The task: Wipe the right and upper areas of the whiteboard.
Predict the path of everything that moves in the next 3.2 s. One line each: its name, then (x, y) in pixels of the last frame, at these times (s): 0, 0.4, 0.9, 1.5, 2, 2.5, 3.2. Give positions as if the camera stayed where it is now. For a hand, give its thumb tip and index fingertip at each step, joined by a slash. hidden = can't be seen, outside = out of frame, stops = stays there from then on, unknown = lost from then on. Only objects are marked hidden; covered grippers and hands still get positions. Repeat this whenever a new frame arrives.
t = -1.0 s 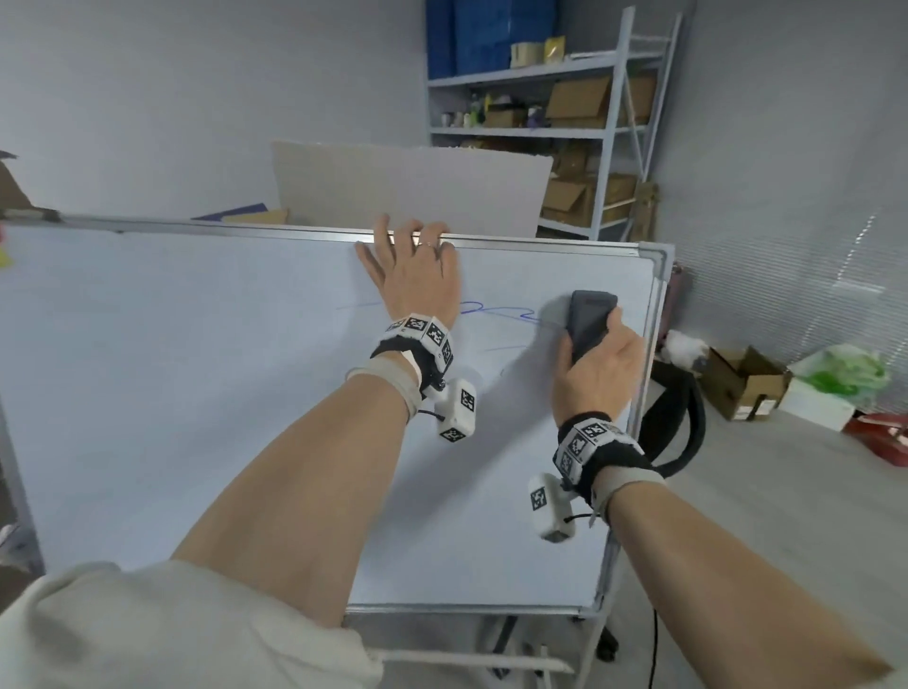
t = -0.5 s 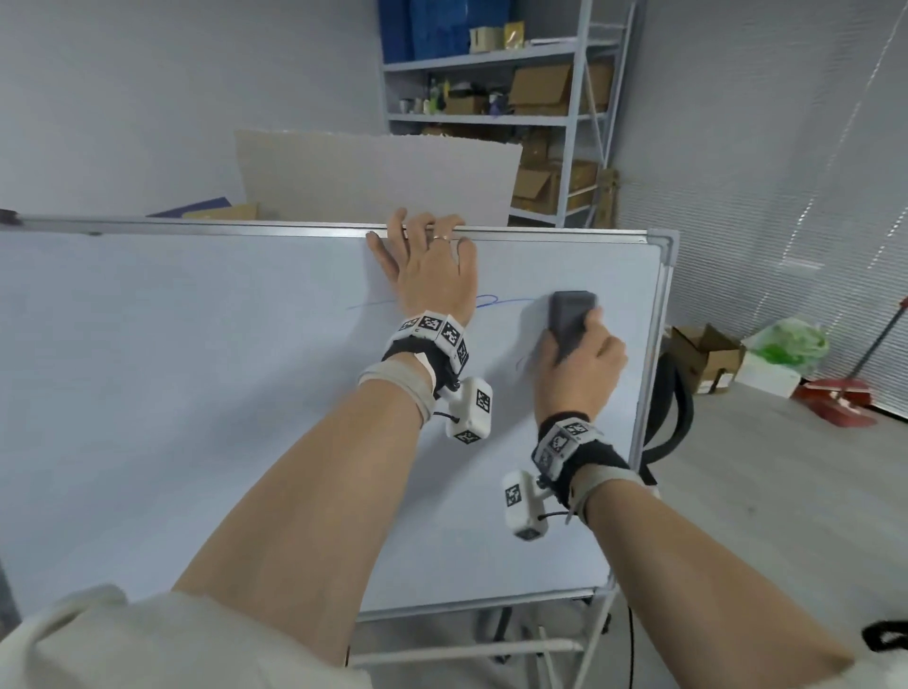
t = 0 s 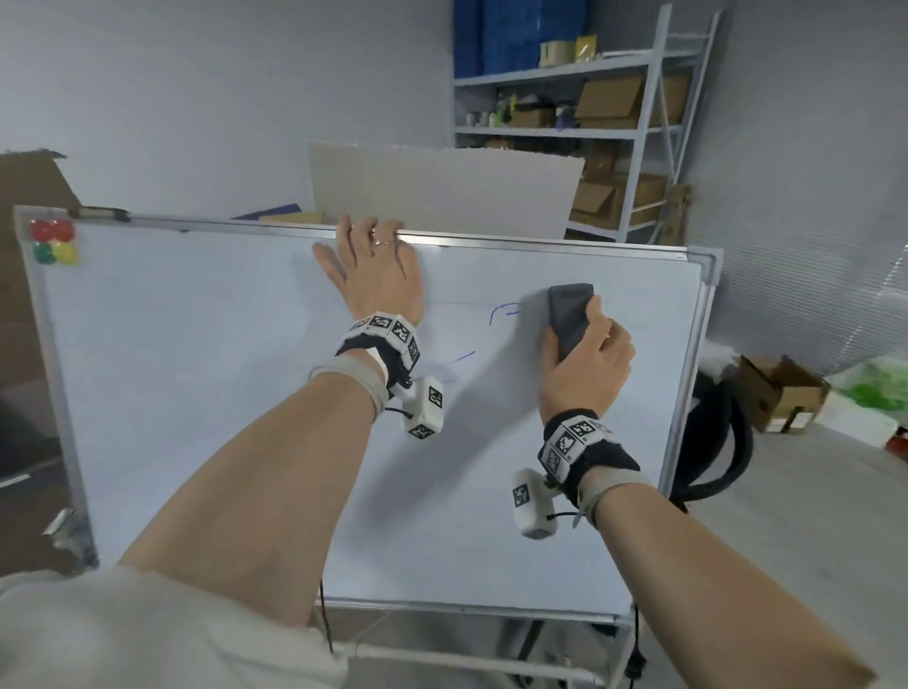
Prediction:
dark gray whiteboard eraser: (570, 317) (431, 312) (406, 313) (518, 366) (603, 371) (372, 424) (191, 421)
left hand: (396, 248)/(401, 230) (339, 245)/(351, 222) (337, 252)/(346, 221) (375, 252)/(353, 228) (374, 260)/(353, 231) (338, 262)/(334, 229) (143, 282)/(144, 243)
right hand: (553, 334)/(597, 303) (422, 334)/(448, 293) (391, 327)/(425, 295) (495, 378)/(538, 361) (576, 377)/(624, 375) (361, 438)/(351, 402) (199, 434)/(189, 398)

